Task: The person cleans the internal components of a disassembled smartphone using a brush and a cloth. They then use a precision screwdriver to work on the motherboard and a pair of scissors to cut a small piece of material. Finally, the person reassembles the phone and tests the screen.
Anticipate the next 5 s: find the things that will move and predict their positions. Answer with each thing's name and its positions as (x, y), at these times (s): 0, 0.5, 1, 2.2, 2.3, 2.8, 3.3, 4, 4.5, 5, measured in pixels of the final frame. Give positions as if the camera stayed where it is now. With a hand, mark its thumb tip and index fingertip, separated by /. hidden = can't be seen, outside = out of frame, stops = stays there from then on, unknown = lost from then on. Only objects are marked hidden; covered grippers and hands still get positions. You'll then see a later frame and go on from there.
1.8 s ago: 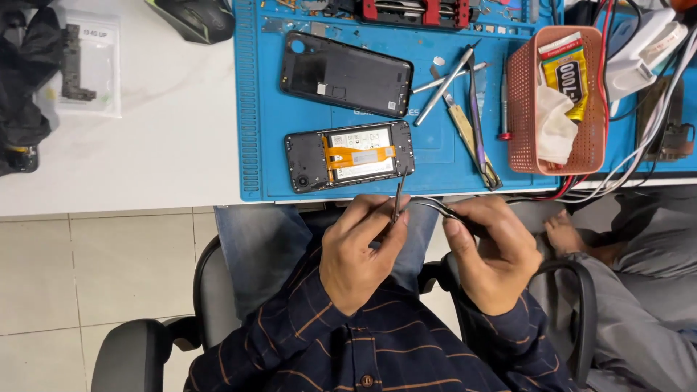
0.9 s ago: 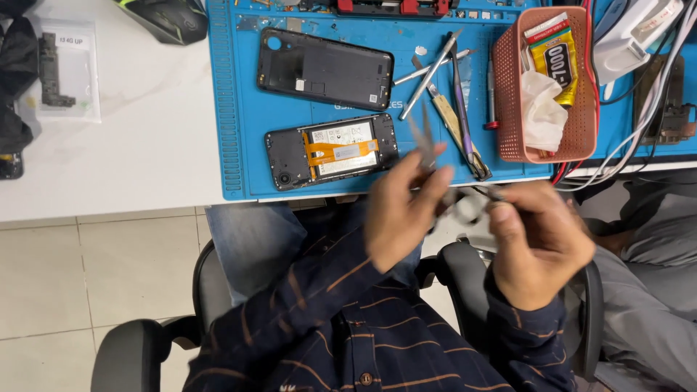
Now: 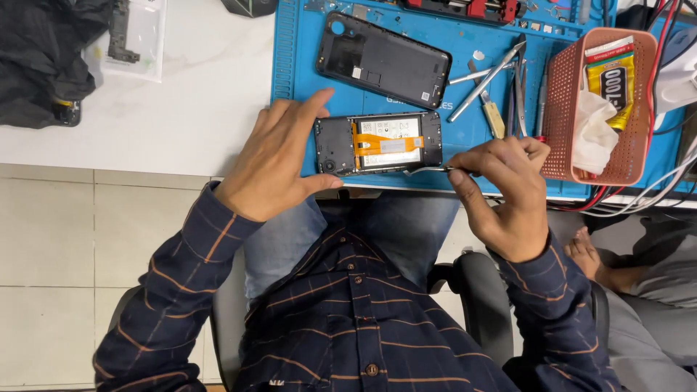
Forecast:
curved-tip tweezers: (449, 169) (446, 131) (429, 95) (398, 123) stops
smartphone without back cover: (378, 144) (380, 141) (391, 131) (367, 144) stops
left hand: (336, 188)/(329, 94) (333, 180)/(319, 79) (365, 136)/(358, 108) (342, 132)/(357, 132) (336, 127)/(355, 132) (338, 128)/(357, 128) (342, 129)/(358, 125) (345, 130)/(358, 125) stops
right hand: (452, 171)/(450, 171) (445, 135)/(441, 133) (433, 97)/(429, 104) (400, 123)/(403, 121) (400, 120)/(404, 120) (402, 127)/(403, 115) (400, 127)/(400, 115) (398, 126)/(400, 116) stops

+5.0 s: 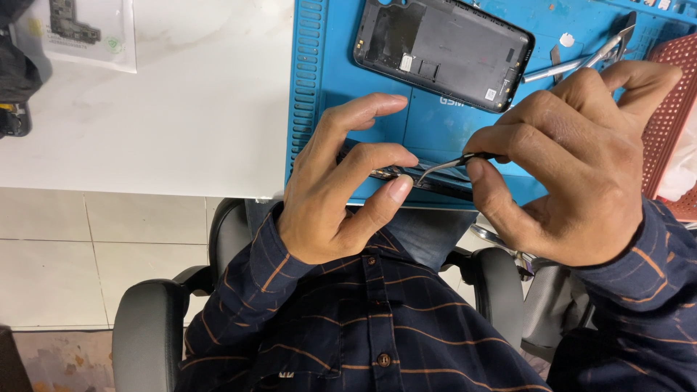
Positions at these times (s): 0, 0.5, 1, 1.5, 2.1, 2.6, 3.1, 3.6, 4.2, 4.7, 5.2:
curved-tip tweezers: (464, 159) (463, 159) (462, 157) (487, 151) (477, 172) (488, 172) (444, 178) (429, 211) (454, 279) (442, 294) (609, 144)
smartphone without back cover: (415, 176) (414, 176) (414, 176) (420, 177) (416, 167) (414, 166) (404, 168) (405, 173) (415, 188) (417, 189) (434, 195)
left hand: (403, 180)/(412, 162) (405, 182)/(412, 162) (407, 180)/(414, 161) (408, 174)/(410, 158) (403, 170)/(413, 148) (393, 170)/(412, 146) (387, 171)/(411, 141) (388, 170)/(411, 137) (389, 179)/(411, 145) (389, 183)/(414, 146) (407, 185)/(416, 146)
right hand: (466, 165)/(470, 148) (468, 159)/(474, 151) (468, 157)/(474, 150) (506, 155)/(505, 146) (480, 190)/(483, 172) (458, 188)/(464, 163) (429, 185)/(423, 164) (423, 177)/(434, 168) (426, 196)/(422, 177) (433, 198)/(408, 180) (583, 135)/(611, 117)

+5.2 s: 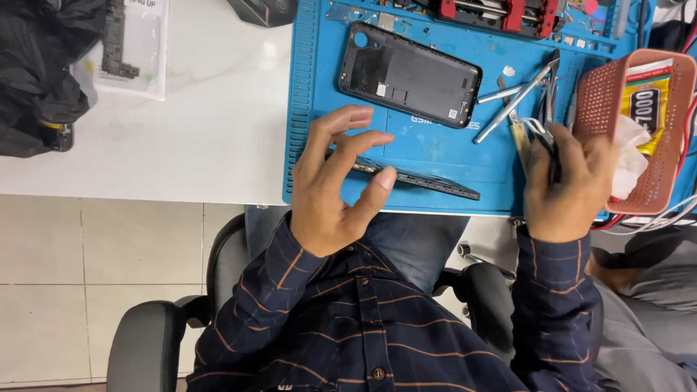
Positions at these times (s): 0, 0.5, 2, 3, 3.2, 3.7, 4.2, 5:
smartphone without back cover: (407, 179) (399, 168) (458, 296) (470, 292) (474, 296) (481, 310) (492, 331) (492, 329)
left hand: (384, 170)/(390, 141) (341, 194)/(268, 139) (508, 371)/(480, 213) (519, 364)/(485, 195) (519, 367)/(497, 200) (532, 382)/(494, 211) outside/(507, 225) outside/(504, 215)
right hand: (533, 141)/(553, 125) (428, 193)/(433, 179) (593, 320)/(562, 327) (550, 310)/(581, 200) (520, 318)/(519, 186) (523, 305)/(526, 213) (562, 356)/(550, 240) (533, 363)/(543, 233)

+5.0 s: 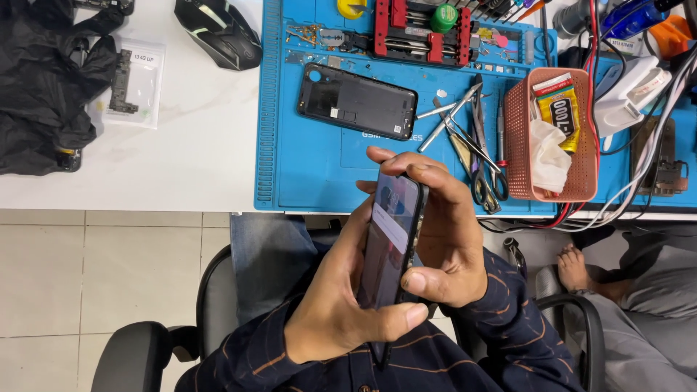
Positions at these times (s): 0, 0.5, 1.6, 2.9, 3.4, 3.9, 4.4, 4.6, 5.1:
smartphone without back cover: (390, 259) (390, 257) (377, 283) (366, 372) (309, 325) (329, 318) (359, 269) (352, 250) (346, 239)
left hand: (418, 303)/(408, 182) (419, 294)/(408, 186) (403, 321)/(399, 212) outside/(390, 296) (366, 362)/(306, 276) (373, 353)/(326, 272) (398, 306)/(366, 226) (390, 284)/(347, 204) (394, 266)/(329, 196)
right hand: (418, 278)/(412, 176) (417, 254)/(408, 174) (408, 269)/(399, 204) (391, 383)/(384, 278) (402, 365)/(412, 351) (383, 335)/(394, 328) (395, 275)/(410, 213) (389, 257)/(412, 222) (384, 252)/(408, 220)

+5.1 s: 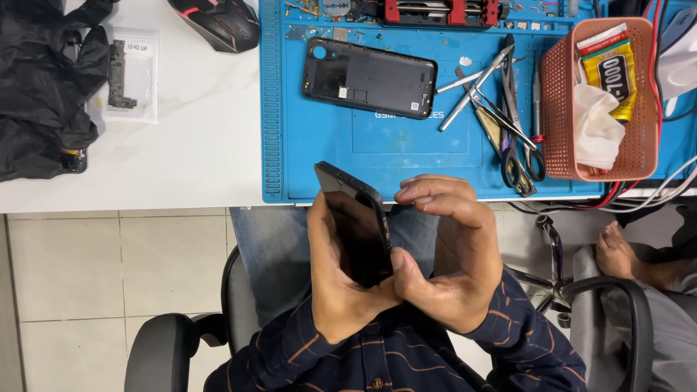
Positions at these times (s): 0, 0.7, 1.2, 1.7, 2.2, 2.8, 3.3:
left hand: (411, 262)/(337, 186) (402, 273)/(323, 184) (405, 274)/(327, 185) (406, 276)/(347, 184) (409, 277)/(362, 184) (400, 273)/(364, 180) (403, 269)/(372, 183)
right hand: (398, 248)/(425, 212) (393, 264)/(415, 214) (393, 268)/(417, 217) (397, 267)/(406, 213) (397, 262)/(415, 220) (399, 246)/(397, 148) (387, 227)/(393, 144)

